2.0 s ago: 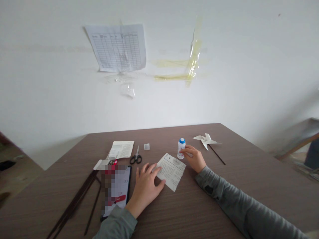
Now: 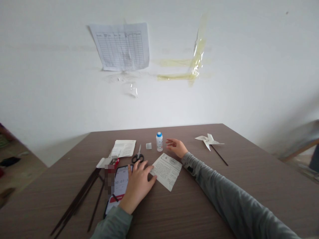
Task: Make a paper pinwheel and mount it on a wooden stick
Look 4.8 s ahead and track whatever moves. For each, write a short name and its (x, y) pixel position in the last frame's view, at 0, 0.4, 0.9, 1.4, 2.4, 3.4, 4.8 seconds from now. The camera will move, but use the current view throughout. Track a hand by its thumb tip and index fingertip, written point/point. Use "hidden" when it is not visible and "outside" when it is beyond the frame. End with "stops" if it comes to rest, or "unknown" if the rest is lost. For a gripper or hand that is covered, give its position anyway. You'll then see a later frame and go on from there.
left hand: (150, 175)/(153, 168) (152, 174)/(156, 167) (160, 178)/(161, 169) (160, 178)/(161, 169) (159, 178)/(161, 171) (159, 178)/(167, 170) (160, 179)/(168, 170)
right hand: (163, 148)/(163, 142) (172, 165)/(170, 163) (173, 182)/(171, 176) (174, 180)/(170, 174) (175, 170)/(170, 170) (176, 171)/(173, 175) (175, 173)/(171, 174)

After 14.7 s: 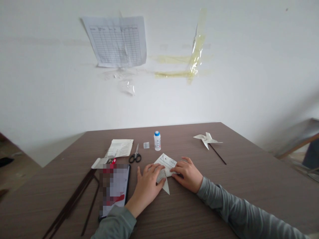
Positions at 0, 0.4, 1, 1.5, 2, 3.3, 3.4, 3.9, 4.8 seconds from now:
left hand: (159, 179)/(166, 169) (160, 178)/(167, 173) (160, 179)/(167, 170) (160, 179)/(167, 170) (161, 178)/(168, 171) (161, 179)/(166, 169) (161, 179)/(166, 169) (158, 177)/(163, 165) (157, 173)/(162, 165)

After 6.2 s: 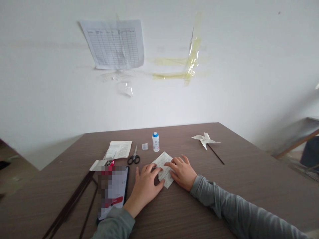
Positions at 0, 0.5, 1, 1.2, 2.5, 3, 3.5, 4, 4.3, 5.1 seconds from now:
white glue bottle with blue tip: (156, 142) (156, 142) (156, 142) (156, 142) (161, 139) (172, 143) (175, 144) (182, 140) (177, 146) (168, 157)
right hand: (170, 172)/(163, 166) (173, 174)/(166, 161) (172, 176)/(166, 161) (171, 176)/(165, 160) (167, 148)/(156, 144) (174, 150)/(167, 147) (177, 147)/(169, 143) (174, 143)/(177, 144) (169, 148)/(172, 150) (162, 162)/(167, 162)

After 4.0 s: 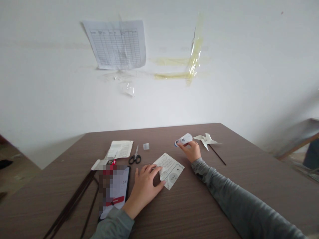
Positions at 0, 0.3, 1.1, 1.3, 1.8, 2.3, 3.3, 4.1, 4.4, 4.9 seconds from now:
white glue bottle with blue tip: (184, 140) (179, 146) (171, 156) (171, 157) (171, 158) (170, 157) (177, 147) stops
right hand: (176, 143)/(179, 144) (171, 148)/(174, 150) (164, 162)/(170, 162) (164, 162)/(169, 162) (164, 162)/(170, 162) (164, 163)/(170, 163) (176, 150)/(170, 141) (176, 148)/(170, 147) (175, 149)/(174, 152) (173, 148)/(181, 146)

